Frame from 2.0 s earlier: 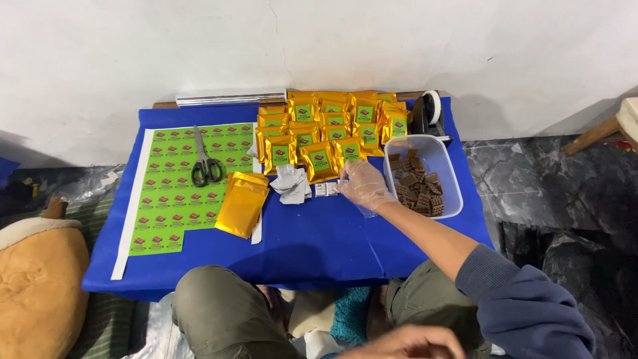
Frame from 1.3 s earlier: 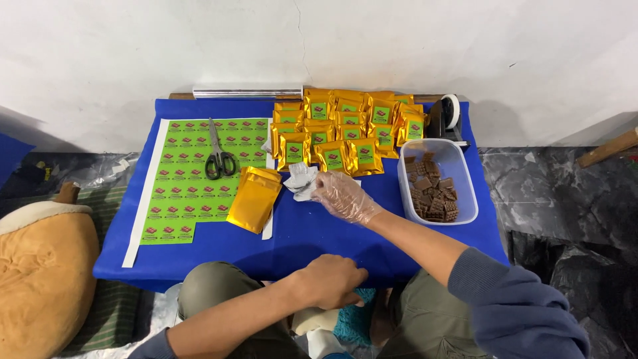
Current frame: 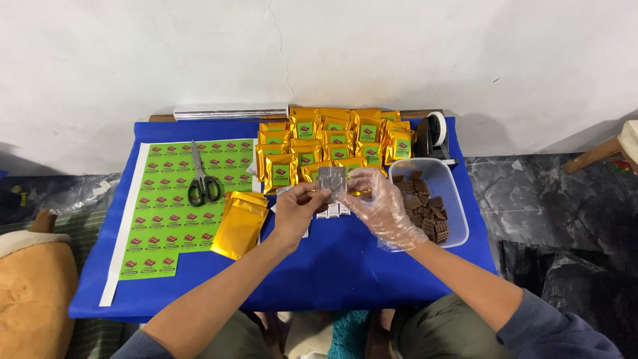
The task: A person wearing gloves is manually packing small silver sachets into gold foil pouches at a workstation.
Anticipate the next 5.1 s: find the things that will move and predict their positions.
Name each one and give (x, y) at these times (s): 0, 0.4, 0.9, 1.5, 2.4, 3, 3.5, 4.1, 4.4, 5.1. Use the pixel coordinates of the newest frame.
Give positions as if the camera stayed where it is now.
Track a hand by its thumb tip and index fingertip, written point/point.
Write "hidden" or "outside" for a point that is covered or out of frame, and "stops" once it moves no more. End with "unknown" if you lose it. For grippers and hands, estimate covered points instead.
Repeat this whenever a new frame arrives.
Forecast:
left hand: (325, 192)/(325, 189) (333, 192)/(326, 179) stops
right hand: (341, 200)/(350, 178) (345, 190)/(354, 168) (350, 185)/(357, 161) (346, 190)/(355, 166) (344, 194)/(348, 172) (345, 192)/(350, 170) stops

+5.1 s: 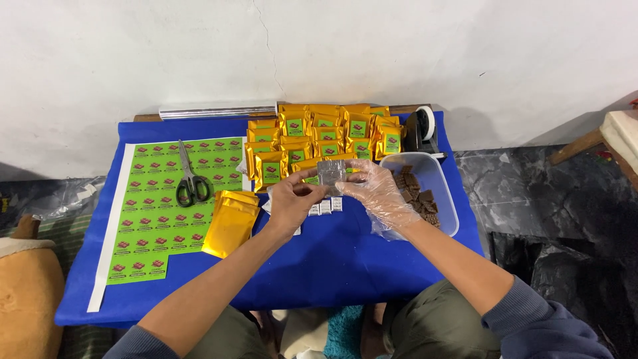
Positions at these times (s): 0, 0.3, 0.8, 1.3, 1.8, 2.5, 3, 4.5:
small silver foil wrapper: (331, 175) (330, 176) (327, 183) (331, 187) (334, 191) (334, 191) (333, 192) (329, 187)
left hand: (327, 189)/(318, 171) (327, 189)/(318, 171) (324, 186)/(317, 170) (325, 187)/(319, 177) (327, 190)/(322, 182) (328, 192)/(323, 184) (327, 191)/(321, 184) (322, 186)/(316, 180)

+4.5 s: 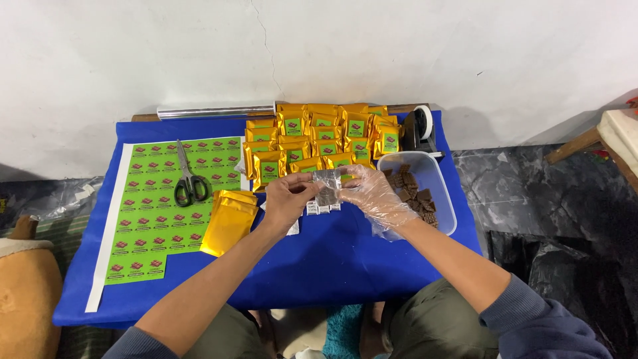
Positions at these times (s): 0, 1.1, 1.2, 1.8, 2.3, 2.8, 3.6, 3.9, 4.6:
left hand: (320, 186)/(314, 179) (322, 190)/(319, 188) (323, 192)/(321, 191) (322, 186)/(326, 187) (321, 184)/(323, 190) (318, 179)/(323, 188) (324, 189)/(326, 190) (325, 188)/(325, 188) (320, 183)/(319, 179)
right hand: (338, 194)/(337, 170) (342, 187)/(342, 167) (342, 188)/(341, 168) (339, 187)/(340, 169) (340, 187)/(340, 170) (339, 190)/(339, 170) (345, 182)/(345, 164) (363, 175)/(362, 161) (417, 212)/(407, 199)

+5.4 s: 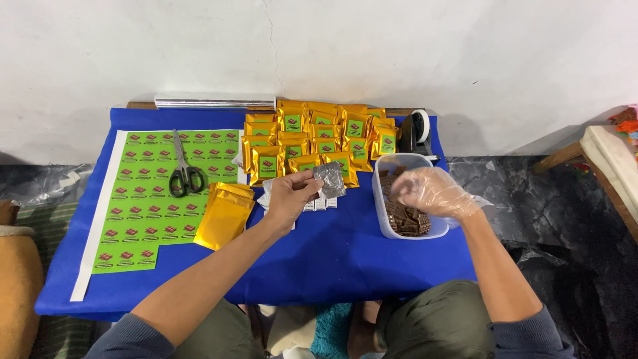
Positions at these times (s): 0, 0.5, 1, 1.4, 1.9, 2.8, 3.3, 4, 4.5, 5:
small silver foil wrapper: (329, 179) (341, 191) (338, 191) (339, 190) (339, 189) (342, 189) (341, 191) (338, 192) stops
brown chocolate piece: (401, 187) (341, 187) (338, 189) (339, 190) (338, 192) (338, 194) (338, 194) (337, 195) stops
left hand: (321, 183)/(316, 173) (332, 194)/(329, 174) (334, 195)/(329, 172) (332, 195)/(330, 174) (332, 193)/(331, 182) (333, 194)/(333, 187) (332, 192)/(336, 185) (332, 194)/(333, 177) (328, 185)/(333, 190) (329, 190)/(332, 187)
right hand: (399, 199)/(393, 191) (349, 186)/(350, 172) (346, 188)/(348, 167) (348, 189)/(348, 178) (348, 192)/(347, 184) (347, 193)/(344, 185) (346, 191)/(342, 185) stops

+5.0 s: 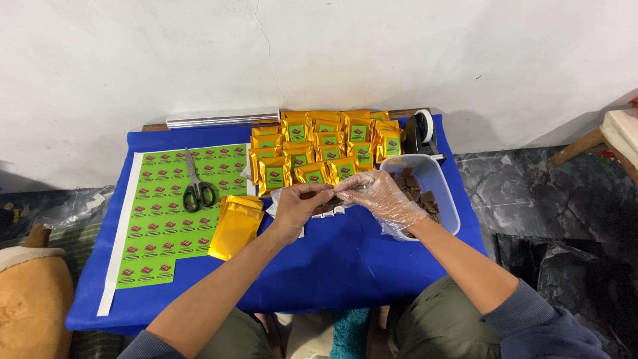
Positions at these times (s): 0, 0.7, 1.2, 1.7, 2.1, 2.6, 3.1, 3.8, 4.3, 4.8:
small silver foil wrapper: (334, 196) (335, 195) (332, 195) (331, 194) (335, 192) (337, 193) (337, 190) (328, 181) (331, 185) (332, 189)
left hand: (328, 192)/(332, 189) (326, 191)/(329, 185) (325, 191)/(330, 187) (325, 189)/(332, 189) (333, 195)/(335, 189) (332, 195)/(335, 190) (330, 191)/(328, 178) (324, 185)/(321, 170) (328, 188)/(325, 171) (328, 191)/(326, 173)
right hand: (343, 194)/(339, 191) (345, 214)/(336, 183) (340, 198)/(339, 191) (340, 193)/(341, 190) (341, 191)/(343, 189) (341, 193)/(339, 185) (342, 187)/(340, 183) (338, 187)/(338, 183) stops

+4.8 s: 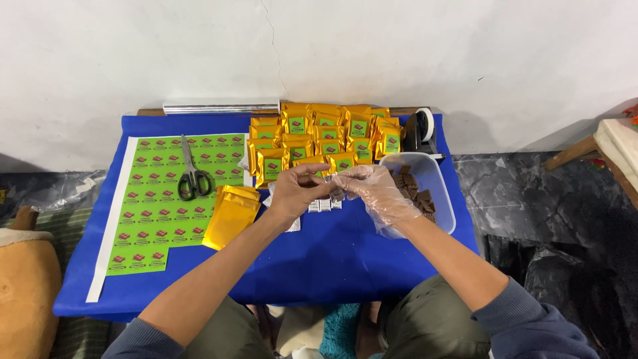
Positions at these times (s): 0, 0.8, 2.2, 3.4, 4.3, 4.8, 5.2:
left hand: (330, 187)/(328, 168) (328, 182)/(330, 184) (327, 176)/(325, 178) (328, 180)/(327, 182) (328, 182)/(330, 180) (332, 187)/(330, 178) (334, 197)/(326, 164)

